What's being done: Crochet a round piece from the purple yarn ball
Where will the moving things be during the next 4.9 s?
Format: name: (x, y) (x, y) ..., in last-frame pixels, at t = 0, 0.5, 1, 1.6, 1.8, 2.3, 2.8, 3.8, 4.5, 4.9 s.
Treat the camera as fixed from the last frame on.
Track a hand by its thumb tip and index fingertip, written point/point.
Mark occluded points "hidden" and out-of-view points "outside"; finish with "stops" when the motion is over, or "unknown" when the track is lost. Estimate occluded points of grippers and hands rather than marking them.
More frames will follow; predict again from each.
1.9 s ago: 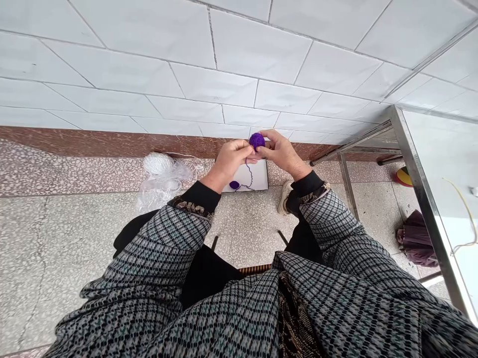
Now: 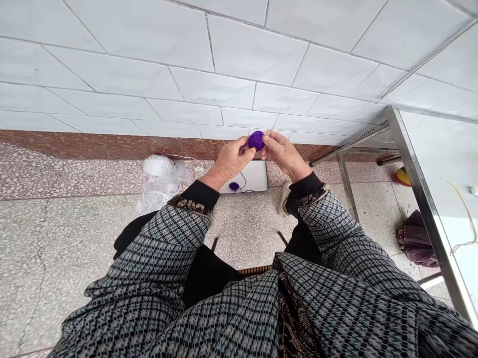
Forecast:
larger purple yarn ball: (256, 140) (262, 139) (274, 133) (253, 161) (259, 146) (256, 167) (264, 149) (259, 158) (263, 139) (251, 161)
left hand: (252, 150)/(255, 149) (253, 150)/(255, 144) (260, 168)/(254, 174) (246, 147)/(249, 152) (253, 154)/(255, 159) (244, 149)/(247, 155) (256, 165)/(258, 172) (248, 153)/(251, 159) (255, 165)/(254, 173) (245, 146)/(245, 154)
right hand: (253, 131)/(261, 139) (255, 135)/(260, 133) (267, 135)/(272, 130) (255, 168)/(251, 159) (255, 150)/(258, 143) (257, 173)/(255, 164) (260, 153)/(266, 144) (255, 164)/(257, 156) (256, 141)/(264, 137) (250, 166)/(253, 155)

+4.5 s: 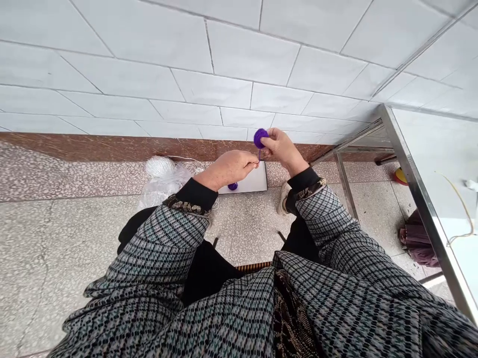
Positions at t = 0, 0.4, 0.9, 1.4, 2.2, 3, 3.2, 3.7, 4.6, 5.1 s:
larger purple yarn ball: (261, 138) (250, 158) (272, 139) (268, 164) (271, 147) (266, 165) (267, 161) (264, 169) (262, 168) (276, 139)
left hand: (254, 164)/(253, 172) (243, 144)/(243, 152) (267, 161)/(263, 167) (263, 150)/(259, 156) (263, 174)/(259, 180) (259, 172)/(256, 177) (254, 163)/(250, 168) (254, 164)/(253, 169) (254, 159)/(255, 165) (266, 171)/(267, 177)
right hand: (254, 140)/(262, 137) (248, 163)/(251, 152) (269, 144)/(271, 135) (268, 171)/(263, 167) (268, 152)/(273, 143) (267, 171)/(265, 162) (266, 168)/(262, 157) (267, 174)/(263, 165) (265, 173)/(263, 163) (271, 139)/(280, 136)

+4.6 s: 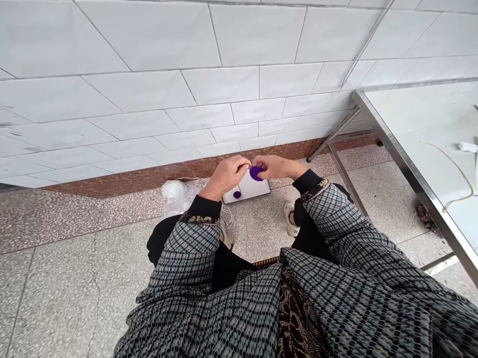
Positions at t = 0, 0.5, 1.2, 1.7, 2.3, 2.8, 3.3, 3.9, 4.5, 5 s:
larger purple yarn ball: (256, 172) (264, 144) (253, 161) (259, 163) (253, 169) (261, 143) (269, 146) (254, 170) (266, 140) (263, 143)
left hand: (247, 166)/(250, 170) (261, 174)/(263, 179) (245, 157)/(249, 160) (252, 166)/(256, 170) (249, 159)/(250, 162) (258, 171)/(260, 176) (247, 181)/(246, 187) (237, 153)/(239, 159) (245, 177)/(248, 179) (255, 161)/(258, 167)
right hand: (260, 175)/(256, 168) (259, 145)/(266, 140) (249, 160)/(251, 158) (258, 168)/(253, 163) (257, 174)/(251, 171) (255, 143)/(263, 142) (266, 151)/(268, 144) (256, 176)/(251, 168) (258, 142)/(264, 140) (258, 147)/(261, 142)

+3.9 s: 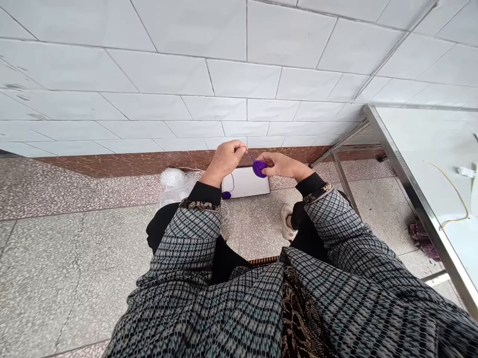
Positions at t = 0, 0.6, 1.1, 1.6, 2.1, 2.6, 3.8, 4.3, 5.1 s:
larger purple yarn ball: (259, 168) (275, 140) (271, 143) (260, 167) (265, 164) (270, 148) (264, 166) (270, 151) (266, 147)
left hand: (244, 149)/(245, 155) (248, 174)/(251, 176) (261, 159)/(263, 166) (254, 157)/(253, 162) (258, 160)/(259, 166) (264, 172)/(261, 177) (253, 155)/(255, 162) (245, 159)/(248, 164) (264, 161)/(269, 140)
right hand: (261, 174)/(257, 165) (267, 141)/(273, 140) (266, 145)/(270, 142) (263, 172)/(260, 163) (265, 169)/(263, 160) (265, 151)/(269, 144) (267, 173)/(261, 165) (267, 157)/(267, 148) (261, 147)/(266, 143)

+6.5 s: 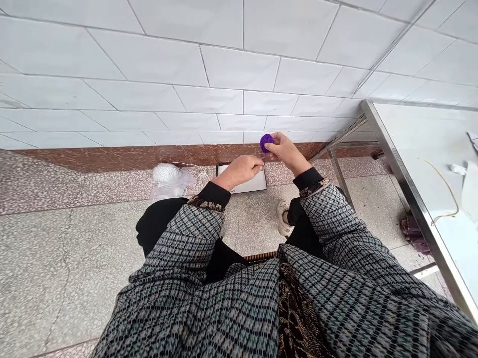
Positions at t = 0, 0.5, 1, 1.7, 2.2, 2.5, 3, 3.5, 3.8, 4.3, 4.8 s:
larger purple yarn ball: (267, 144) (259, 162) (264, 144) (262, 152) (267, 139) (261, 158) (266, 142) (258, 159) (265, 139) (258, 159) (264, 142)
left hand: (259, 165)/(260, 171) (249, 152)/(253, 157) (258, 164)/(260, 170) (257, 160)/(257, 166) (261, 165)/(259, 171) (251, 152)/(252, 158) (260, 165)/(257, 172) (250, 147)/(251, 151) (260, 161)/(258, 168) (249, 145)/(250, 151) (260, 168)/(258, 174)
right hand: (260, 146)/(268, 140) (259, 168)/(252, 162) (257, 148)/(266, 141) (260, 154)/(262, 144) (261, 142)/(266, 135) (262, 163)/(261, 153) (260, 146)/(264, 136) (258, 164)/(254, 154) (258, 144)/(264, 133) (252, 163)/(254, 156) (259, 147)/(265, 137)

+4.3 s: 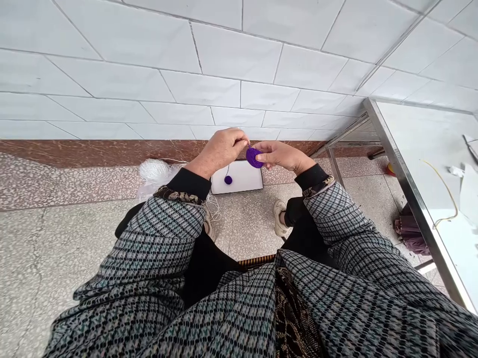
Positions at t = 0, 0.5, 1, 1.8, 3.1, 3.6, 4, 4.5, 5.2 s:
larger purple yarn ball: (255, 157) (262, 139) (258, 150) (257, 147) (261, 142) (255, 148) (265, 132) (255, 155) (260, 156)
left hand: (245, 142)/(246, 148) (257, 166)/(255, 172) (247, 146)/(246, 153) (244, 144)/(245, 151) (254, 163)/(255, 169) (244, 145)/(247, 150) (256, 161)/(256, 168) (244, 142)/(245, 149) (249, 153)/(250, 158)
right hand: (249, 161)/(251, 154) (257, 144)/(263, 134) (257, 159)/(254, 145) (255, 156)/(255, 142) (256, 147)/(260, 134) (251, 155)/(251, 145) (253, 128)/(266, 131) (253, 159)/(252, 149) (254, 160)/(256, 150)

